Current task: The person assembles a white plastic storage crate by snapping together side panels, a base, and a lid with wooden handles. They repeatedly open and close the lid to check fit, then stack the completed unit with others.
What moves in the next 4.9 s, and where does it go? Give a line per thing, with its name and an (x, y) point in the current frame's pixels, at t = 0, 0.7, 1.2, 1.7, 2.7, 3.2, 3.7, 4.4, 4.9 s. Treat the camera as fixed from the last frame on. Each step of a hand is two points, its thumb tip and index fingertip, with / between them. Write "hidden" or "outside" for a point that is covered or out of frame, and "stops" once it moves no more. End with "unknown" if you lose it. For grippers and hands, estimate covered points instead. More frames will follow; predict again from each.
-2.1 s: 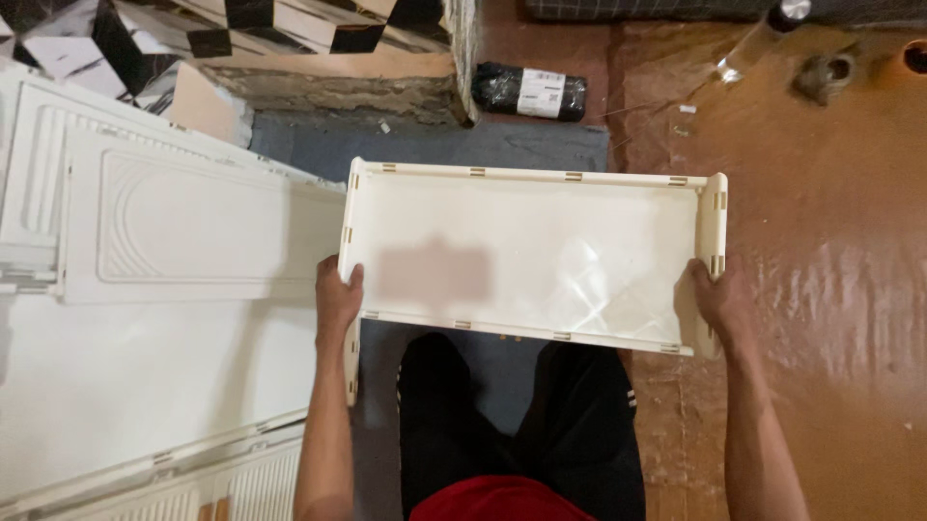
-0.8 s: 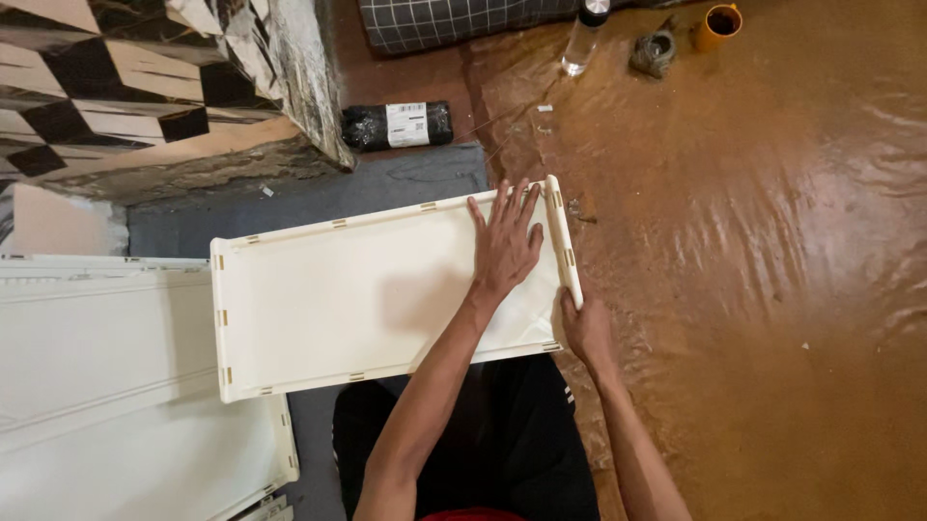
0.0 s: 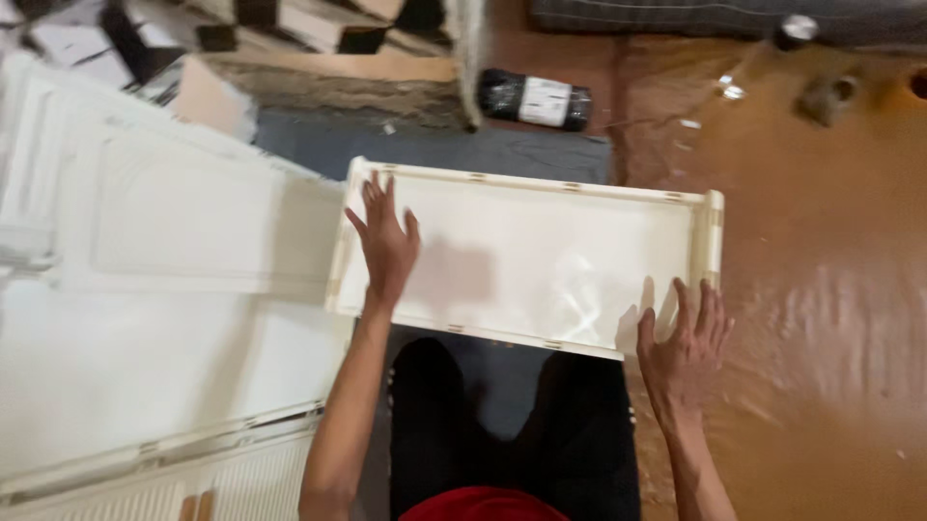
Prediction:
white plastic storage crate: (527, 263) (544, 278) (544, 277) (533, 260) (539, 247) (539, 243) (535, 283) (535, 276) (524, 270)
left hand: (410, 214)/(390, 179) (368, 195)/(368, 179) (352, 247)/(342, 230) (644, 302)/(638, 274) (727, 272)/(704, 256) (719, 277)/(710, 248) (441, 289)/(441, 274) (366, 284)/(366, 276) (368, 284)/(364, 272)
right hand: (648, 313)/(679, 283) (556, 322)/(574, 291) (556, 322)/(574, 292) (755, 321)/(767, 304) (716, 277)/(704, 301) (733, 268)/(717, 278) (549, 326)/(554, 293) (377, 285)/(374, 265) (360, 274)/(375, 269)

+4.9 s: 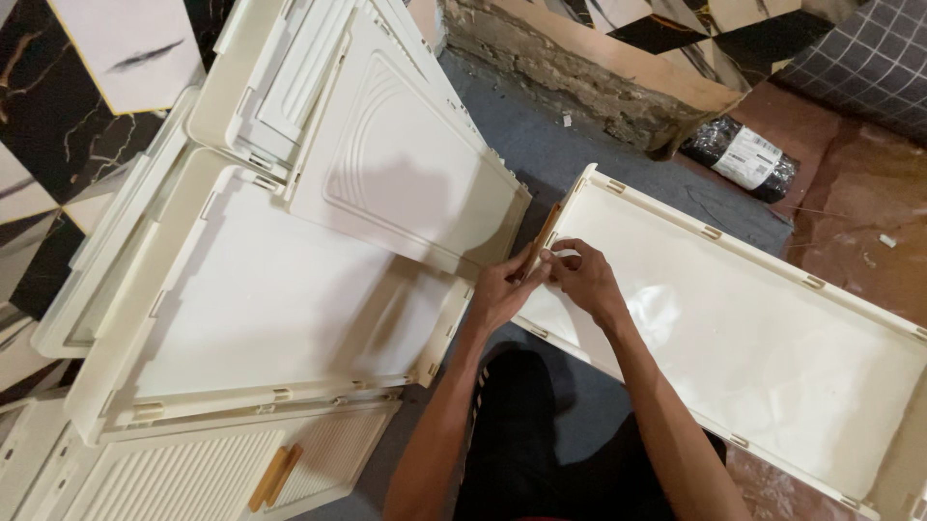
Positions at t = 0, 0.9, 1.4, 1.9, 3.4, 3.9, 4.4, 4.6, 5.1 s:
white plastic storage crate: (724, 342) (737, 354) (705, 355) stops
white ribbed double-door panel with wooden handles: (264, 472) (264, 472) (264, 472) (264, 472) (235, 491) (248, 518) (341, 438) (455, 392) (641, 392)
left hand: (543, 267)/(532, 248) (536, 281)/(526, 247) (485, 379)/(471, 347) (402, 442)/(385, 412) outside outside outside outside/(276, 514) (448, 384)/(437, 348)
right hand: (542, 253)/(549, 252) (589, 355)/(590, 336) (604, 415)/(602, 380) (568, 445)/(567, 411) (301, 482)/(285, 433) (329, 486)/(324, 469) (422, 450)/(409, 419) (517, 437)/(506, 402) (663, 469)/(661, 432)

